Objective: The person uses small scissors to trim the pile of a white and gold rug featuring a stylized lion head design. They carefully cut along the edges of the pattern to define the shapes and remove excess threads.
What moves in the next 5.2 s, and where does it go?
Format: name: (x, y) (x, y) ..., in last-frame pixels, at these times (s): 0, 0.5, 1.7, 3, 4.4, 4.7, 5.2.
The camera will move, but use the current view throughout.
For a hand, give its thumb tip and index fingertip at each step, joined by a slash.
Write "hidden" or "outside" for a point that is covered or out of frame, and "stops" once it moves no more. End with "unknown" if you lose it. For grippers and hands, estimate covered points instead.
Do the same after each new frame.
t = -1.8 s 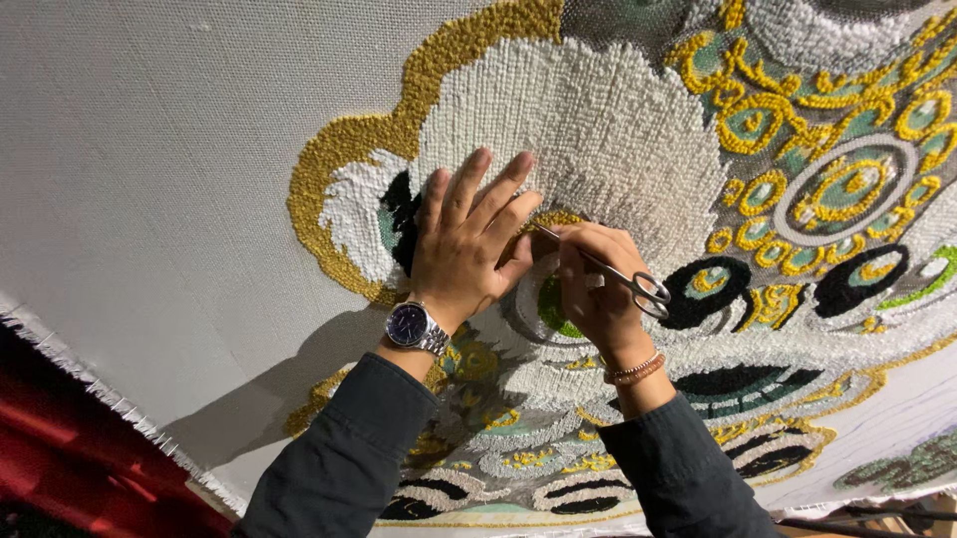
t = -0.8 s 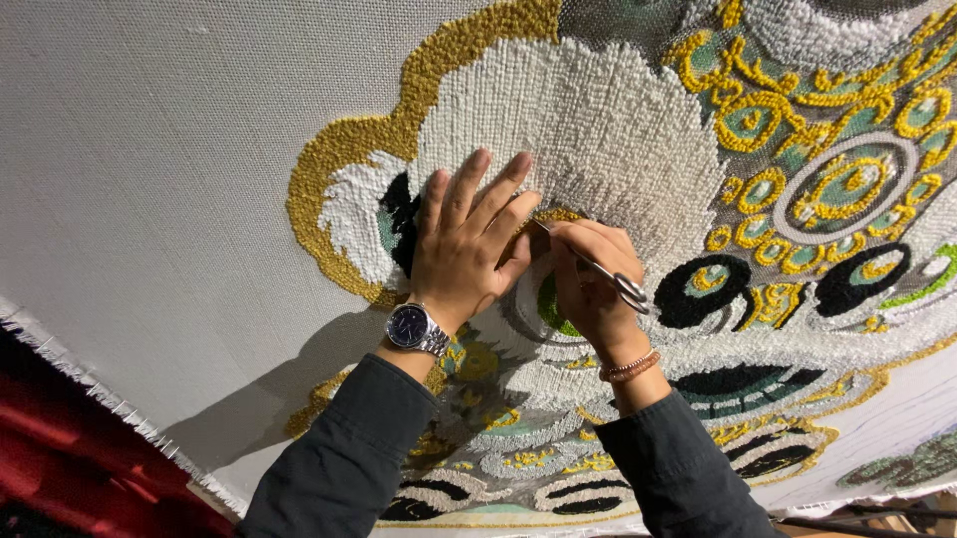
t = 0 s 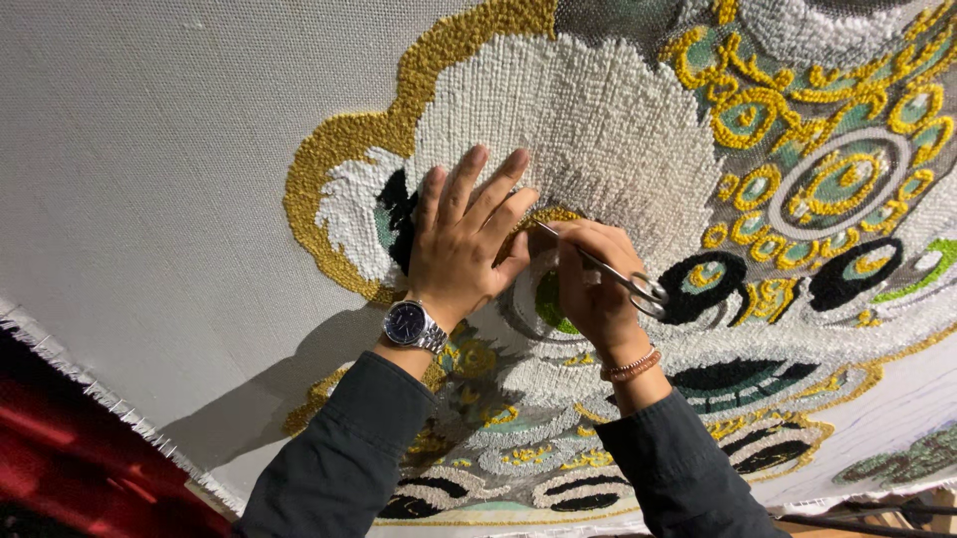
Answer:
left hand: (521, 233)/(531, 191) (522, 232)/(546, 187) (534, 240)/(545, 186) (541, 247)/(544, 188) (532, 248)/(545, 188) stops

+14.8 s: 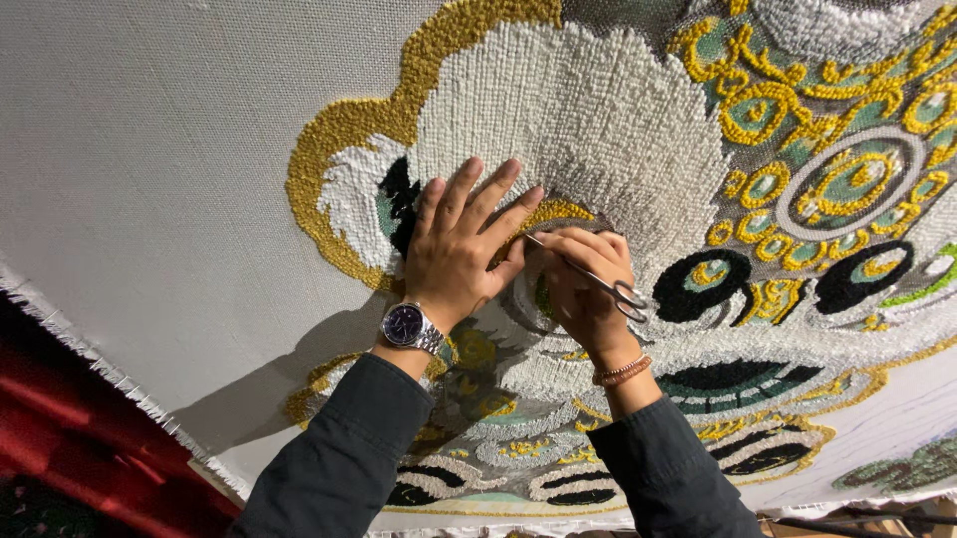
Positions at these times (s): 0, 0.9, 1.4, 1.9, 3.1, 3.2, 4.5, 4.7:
right hand: (549, 251)/(556, 252) (549, 248)/(552, 241) (556, 248)/(557, 240) (557, 245)/(560, 236) (548, 242)/(549, 232) stops

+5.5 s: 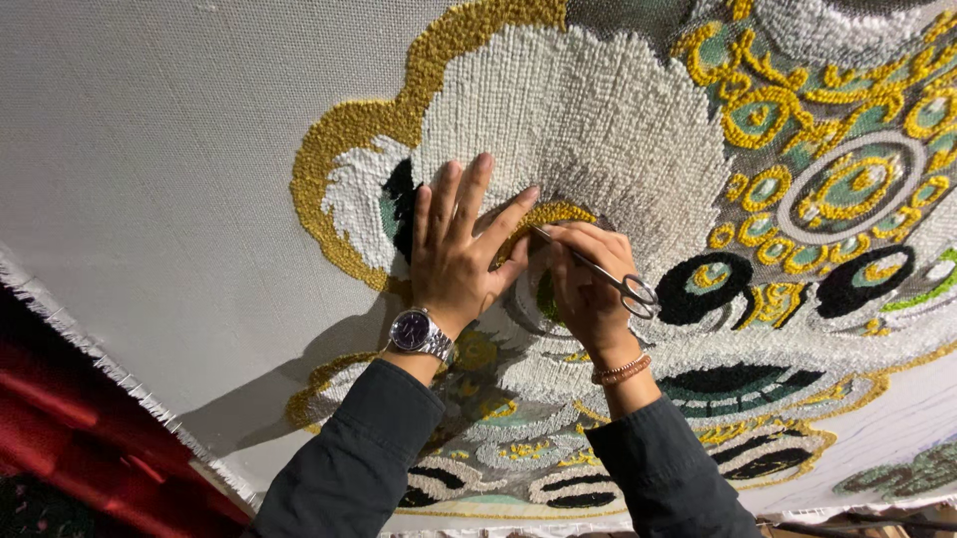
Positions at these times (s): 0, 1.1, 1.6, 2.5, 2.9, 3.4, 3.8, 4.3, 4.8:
small metal scissors: (597, 271) (603, 269) (604, 267) (601, 266) (605, 268) (682, 283) (694, 277) (704, 273) (654, 263)
left hand: (523, 238)/(531, 191) (522, 239)/(532, 191) (521, 234)/(530, 189) (522, 238)/(532, 191) (525, 240)/(533, 192) (555, 265)/(518, 181) (590, 216)/(554, 130) (592, 222)/(565, 129) (579, 233)/(567, 150)
right hand: (555, 246)/(555, 233) (562, 237)/(563, 229) (559, 237)/(564, 226) (560, 238)/(560, 225) (563, 239)/(563, 225) (648, 265)/(638, 255) (661, 266)/(669, 253) (660, 259)/(661, 244) (611, 247)/(622, 230)

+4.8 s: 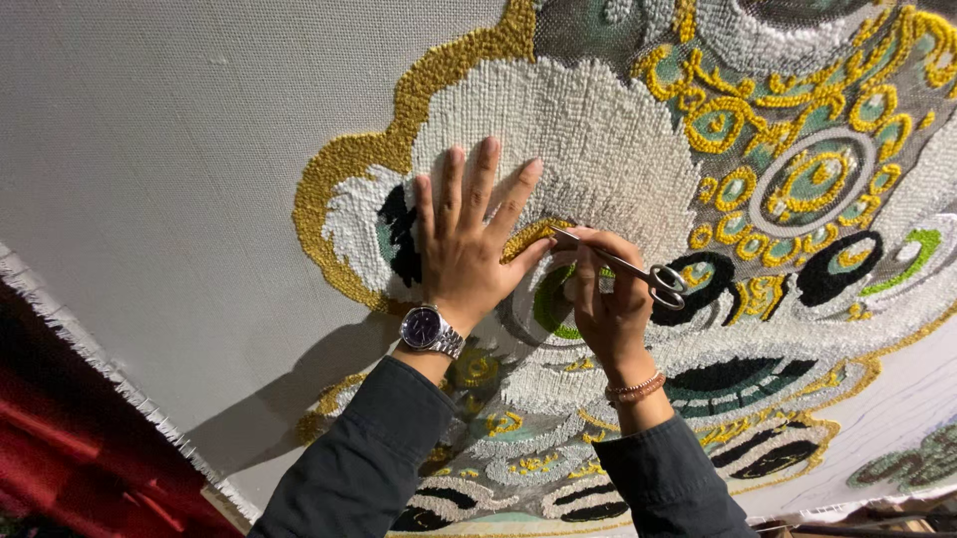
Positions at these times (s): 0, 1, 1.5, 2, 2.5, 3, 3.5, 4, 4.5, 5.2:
small metal scissors: (621, 265) (608, 277) (598, 279) (572, 282) (583, 280) (562, 278) (584, 274) (588, 274) (564, 275) (551, 269)
left hand: (553, 243)/(532, 169) (536, 252)/(534, 193) (502, 259)/(500, 253) (488, 262)/(483, 256) (487, 257)/(483, 253) (488, 262)/(482, 260) (492, 265)/(494, 251) (472, 260)/(466, 259) (490, 269)/(490, 238) (492, 266)/(489, 216)
right hand: (581, 253)/(589, 237) (573, 257)/(574, 241) (558, 266)/(561, 252) (533, 270)/(535, 256) (544, 271)/(543, 257) (529, 267)/(531, 255) (547, 263)/(548, 251) (549, 265)/(550, 253) (528, 268)/(530, 255) (519, 260)/(520, 247)

